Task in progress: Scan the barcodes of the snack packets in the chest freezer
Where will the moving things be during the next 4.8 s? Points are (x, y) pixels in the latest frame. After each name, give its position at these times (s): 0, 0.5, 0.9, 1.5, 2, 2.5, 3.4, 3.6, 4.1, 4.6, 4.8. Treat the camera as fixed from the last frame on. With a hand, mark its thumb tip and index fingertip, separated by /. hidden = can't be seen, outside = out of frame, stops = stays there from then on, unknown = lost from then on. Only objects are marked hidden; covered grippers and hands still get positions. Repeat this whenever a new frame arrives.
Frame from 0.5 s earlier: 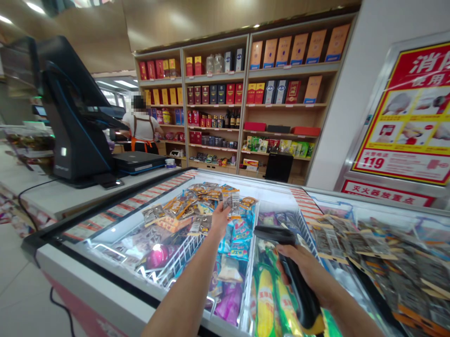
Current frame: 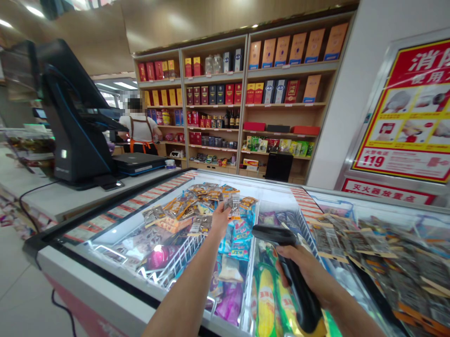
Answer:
black and yellow barcode scanner: (291, 269) (293, 272) (294, 272) (293, 271) (291, 270) (290, 269) (291, 269) (292, 269) (292, 268) (294, 262) (292, 238)
right hand: (277, 248)/(280, 265) (277, 248)/(278, 261) (278, 248)/(280, 262) (276, 248)/(279, 261) (277, 249)/(279, 262) (276, 247)/(279, 262) (276, 247)/(281, 262) (277, 246)/(279, 259) (278, 244)/(279, 257) (283, 241)/(283, 255) (283, 220)/(284, 233)

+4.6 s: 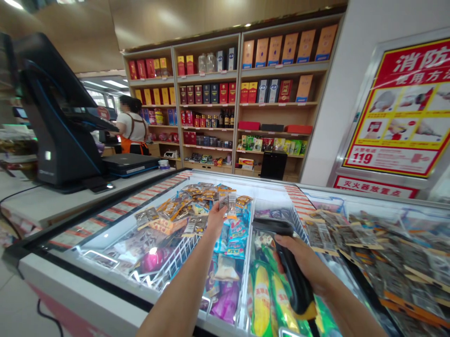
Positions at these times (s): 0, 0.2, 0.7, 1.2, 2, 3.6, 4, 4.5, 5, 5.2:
black and yellow barcode scanner: (287, 257) (285, 234) (284, 240) (282, 245) (291, 239) (362, 240) (338, 245) (296, 239) (283, 237) (288, 242)
orange-edged snack packet: (228, 202) (223, 198) (223, 198) (222, 198) (226, 199) (337, 247) hidden hidden hidden hidden
orange-edged snack packet: (242, 201) (242, 201) (242, 201) (242, 201) (242, 201) (243, 200) (250, 205) (226, 207) (234, 223) (238, 230)
left hand: (228, 207)/(227, 201) (227, 205)/(224, 201) (225, 202)/(223, 200) (223, 203)/(222, 200) (227, 203)/(224, 203) (256, 209)/(254, 198) (251, 211)/(253, 208) (225, 205)/(226, 204) unknown
right hand: (276, 238)/(276, 251) (276, 217)/(277, 230) (270, 222)/(272, 236) (268, 225)/(271, 245) (283, 221)/(285, 238) (347, 220)/(349, 236) (321, 226)/(323, 237) (284, 221)/(286, 232) (275, 221)/(273, 231) (279, 223)/(279, 235)

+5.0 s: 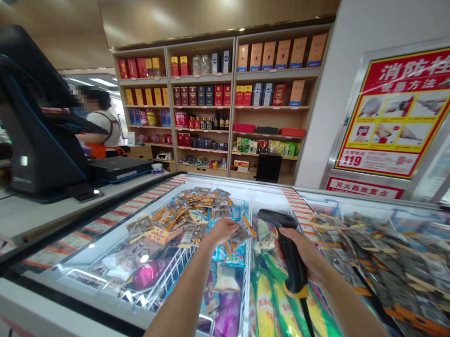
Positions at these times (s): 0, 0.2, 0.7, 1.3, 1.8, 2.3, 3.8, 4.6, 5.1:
black and yellow barcode scanner: (288, 248) (294, 252) (298, 251) (298, 253) (290, 259) (292, 258) (288, 265) (274, 238) (280, 264)
orange-edged snack packet: (235, 231) (239, 239) (243, 231) (244, 228) (231, 212) hidden (222, 207) stops
right hand: (279, 230)/(278, 241) (283, 232)/(284, 246) (286, 231)/(287, 243) (286, 232)/(288, 243) (279, 239)/(281, 254) (279, 238)/(282, 255) (276, 245)/(277, 258) (266, 225)/(266, 235) (267, 240)/(267, 252)

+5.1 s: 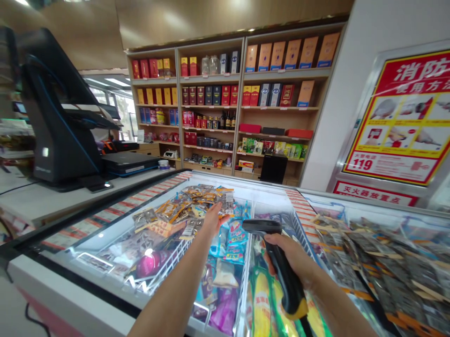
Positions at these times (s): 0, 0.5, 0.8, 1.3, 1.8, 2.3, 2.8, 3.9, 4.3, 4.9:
black and yellow barcode scanner: (278, 259) (276, 260) (279, 258) (286, 258) (286, 258) (288, 257) (287, 264) (303, 269) (301, 251) (299, 264)
right hand: (266, 236)/(265, 248) (264, 238)/(263, 248) (267, 237)/(266, 249) (272, 237)/(276, 256) (273, 236)/(278, 259) (275, 238)/(274, 242) (274, 244)/(273, 254) (285, 245)/(291, 267) (287, 233)/(291, 258) (284, 239)/(286, 255)

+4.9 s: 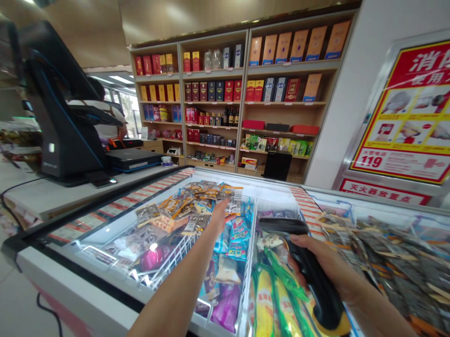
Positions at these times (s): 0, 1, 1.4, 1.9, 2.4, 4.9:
black and yellow barcode scanner: (305, 262) (294, 264) (296, 264) (295, 264) (291, 218) (438, 266)
orange-edged snack packet: (233, 202) (233, 197) (233, 197) (236, 198) (235, 199) (346, 244)
left hand: (229, 199)/(230, 199) (228, 193)/(231, 195) (226, 191)/(230, 194) (229, 192)/(232, 195) (230, 197)/(231, 198) (315, 224)/(302, 210)
right hand: (289, 236)/(291, 253) (281, 242)/(283, 271) (282, 242)/(283, 263) (281, 239)/(283, 258) (283, 210)/(285, 215) (410, 238)/(418, 250)

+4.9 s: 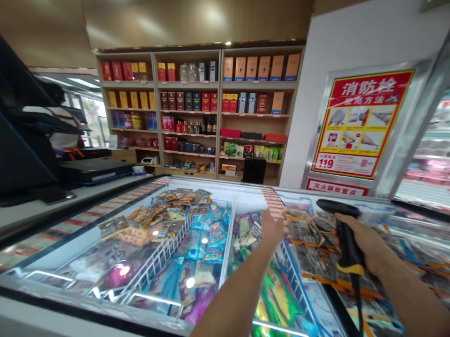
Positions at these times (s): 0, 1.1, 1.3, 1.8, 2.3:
black and yellow barcode scanner: (345, 235) (265, 246) (263, 245) (257, 249) (250, 253)
orange-edged snack packet: (199, 210) (206, 218) (215, 217) (209, 211) (206, 208)
left hand: (275, 218)/(266, 208) (208, 224)/(207, 218) (213, 221)/(211, 214) (212, 219)/(212, 213) (206, 208)/(207, 208)
right hand: (331, 217)/(335, 226) (256, 230)/(260, 237) (254, 230)/(258, 239) (249, 233)/(251, 243) (242, 237)/(244, 249)

